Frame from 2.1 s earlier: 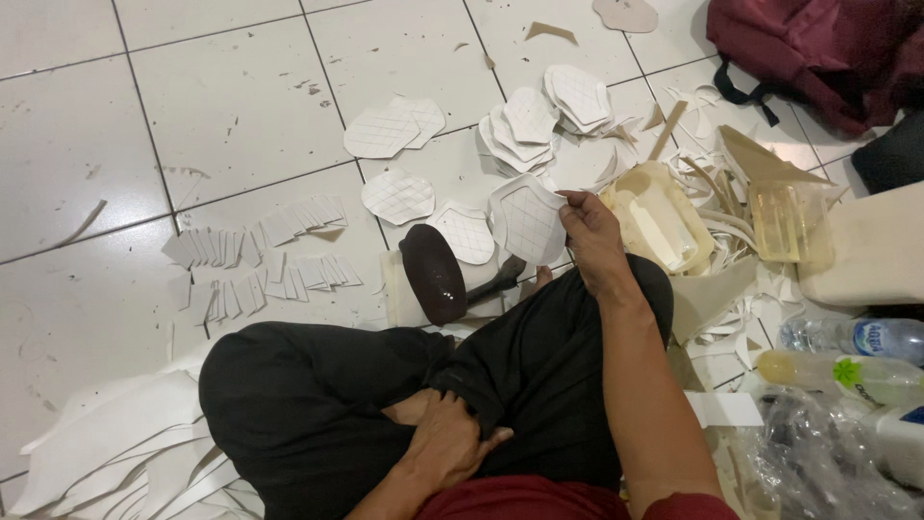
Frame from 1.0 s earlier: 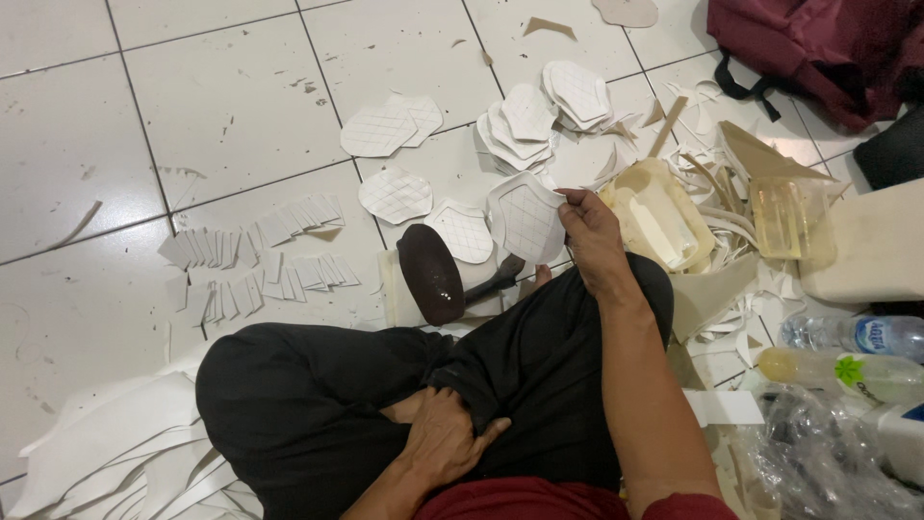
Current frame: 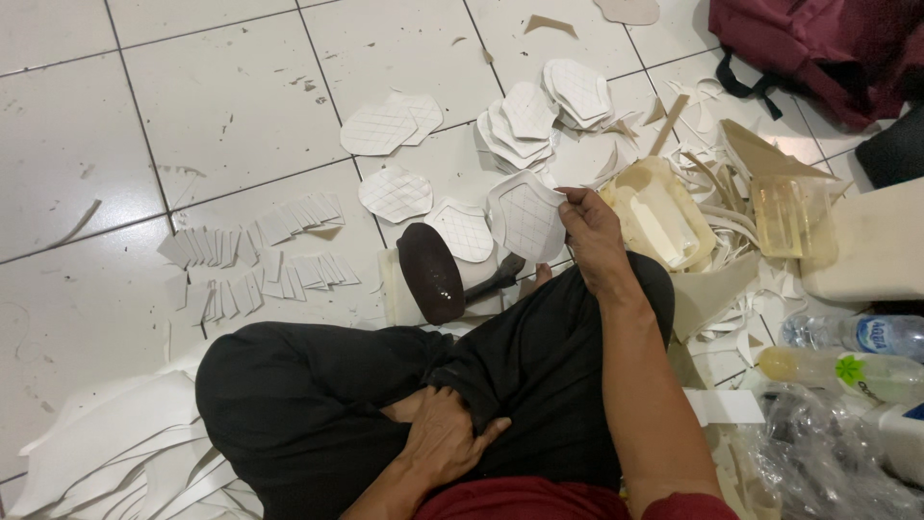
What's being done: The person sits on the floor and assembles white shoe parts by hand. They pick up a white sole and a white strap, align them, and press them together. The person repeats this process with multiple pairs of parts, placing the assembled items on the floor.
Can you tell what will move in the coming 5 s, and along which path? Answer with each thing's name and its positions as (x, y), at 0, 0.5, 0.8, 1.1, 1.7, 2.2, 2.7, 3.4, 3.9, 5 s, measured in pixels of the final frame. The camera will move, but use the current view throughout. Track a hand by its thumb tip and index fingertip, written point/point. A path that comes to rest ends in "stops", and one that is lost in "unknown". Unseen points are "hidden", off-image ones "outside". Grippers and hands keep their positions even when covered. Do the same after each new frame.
left hand: (508, 428)/(475, 423) (506, 437)/(465, 426) (503, 437)/(465, 425) (503, 432)/(468, 416) (503, 423)/(471, 406) (504, 431)/(466, 411) (503, 425)/(470, 404) (501, 427)/(461, 400) stops

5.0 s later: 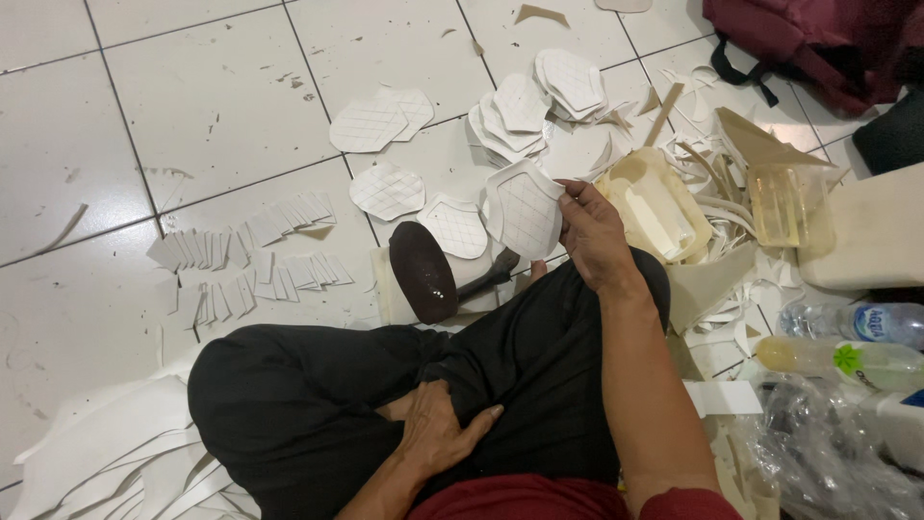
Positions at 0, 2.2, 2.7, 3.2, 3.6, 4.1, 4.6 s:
white quilted shoe panel with attached trim: (523, 209) (528, 229) (511, 207) (487, 195) (516, 210) (527, 191) (527, 191)
left hand: (497, 421)/(456, 390) (497, 413)/(475, 388) (474, 397)/(473, 420) (503, 397)/(466, 389) (495, 378)/(472, 369) (484, 408)/(475, 390) (265, 487)/(255, 466)
right hand: (564, 201)/(558, 193) (550, 205)/(548, 188) (516, 175)/(518, 161) (503, 170)/(491, 154) (494, 192)/(495, 178) (488, 215)/(506, 222) (509, 206)/(517, 210)

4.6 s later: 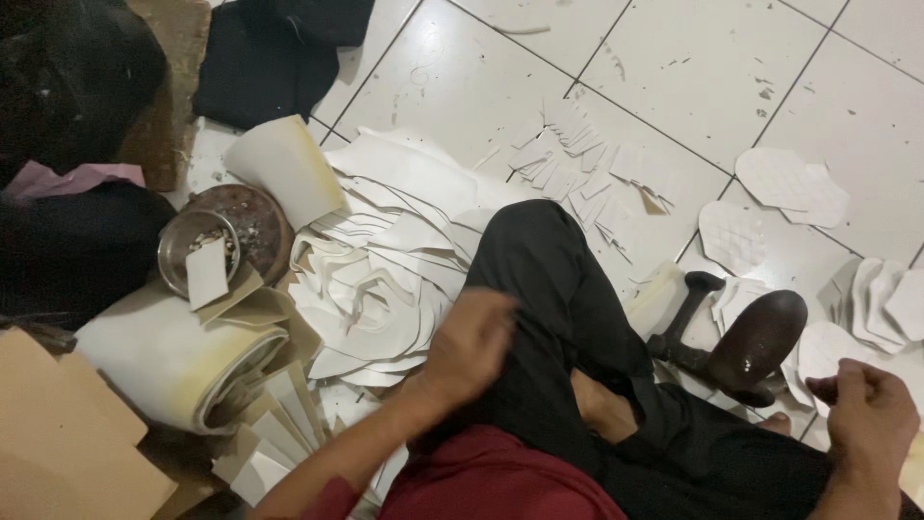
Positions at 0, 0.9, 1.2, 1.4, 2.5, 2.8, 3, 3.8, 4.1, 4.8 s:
white V-shaped strap: hidden (414, 251) (383, 265) (389, 266) (457, 274) (636, 399) (705, 411) (759, 361) (754, 359) (761, 368)
left hand: (499, 330)/(509, 312) (432, 257)/(419, 251) (402, 273)/(391, 274) (420, 299)/(421, 282) (480, 288)/(474, 286) (617, 412)/(630, 402) (704, 432)/(690, 435) (743, 341)/(742, 306) (742, 341)/(741, 300) (714, 259)/(708, 244)
right hand: (849, 371)/(842, 379) (835, 397)/(824, 389) (846, 394)/(827, 387) (841, 389)/(822, 384) (804, 391)/(798, 383) (685, 432)/(677, 385) (734, 430)/(726, 427) (787, 374)/(774, 386) (783, 377)/(773, 380) (800, 377)/(795, 370)

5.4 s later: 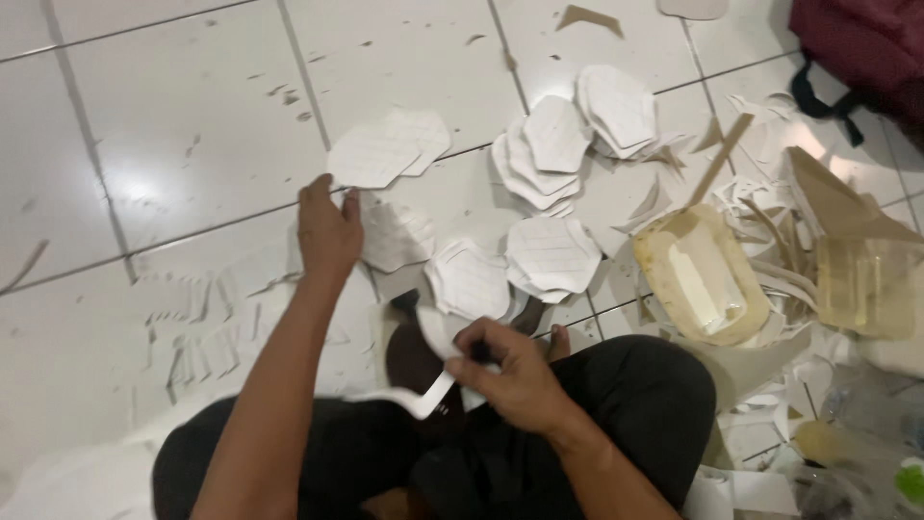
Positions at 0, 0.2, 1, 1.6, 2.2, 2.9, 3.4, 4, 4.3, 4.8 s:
white V-shaped strap: (432, 397) (431, 395) (444, 404) outside (513, 502) (436, 475) (427, 451) (431, 432) stops
white quilted shoe panel: (372, 155) (374, 154) (292, 170) (416, 372) (412, 365) stops
left hand: (352, 199)/(328, 184) (366, 182)/(325, 165) (241, 178)/(229, 169) (389, 361)/(388, 345) (320, 412)/(325, 379) (415, 489)/(409, 482) (406, 459)/(403, 460) (405, 462)/(404, 466) (404, 457)/(405, 460) (403, 465)/(382, 457)
right hand: (453, 369)/(463, 361) (450, 369)/(460, 365) (463, 381)/(472, 368) (528, 510)/(520, 487) (533, 493)/(533, 472) (457, 474)/(465, 471) (444, 458)/(457, 449) (464, 420)/(473, 414) (450, 436)/(462, 426) (446, 441)/(461, 430)

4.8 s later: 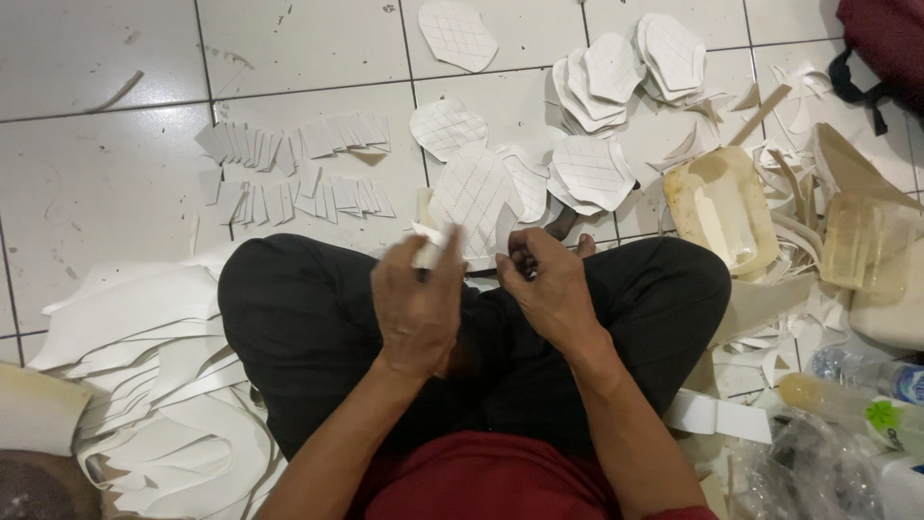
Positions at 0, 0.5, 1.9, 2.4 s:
left hand: (463, 268)/(459, 234) (484, 278)/(486, 276) (486, 290)/(499, 270) (486, 289)/(500, 270)
right hand: (497, 267)/(509, 264) (506, 275)/(512, 266) (510, 240)/(524, 232) (511, 233)/(524, 206)

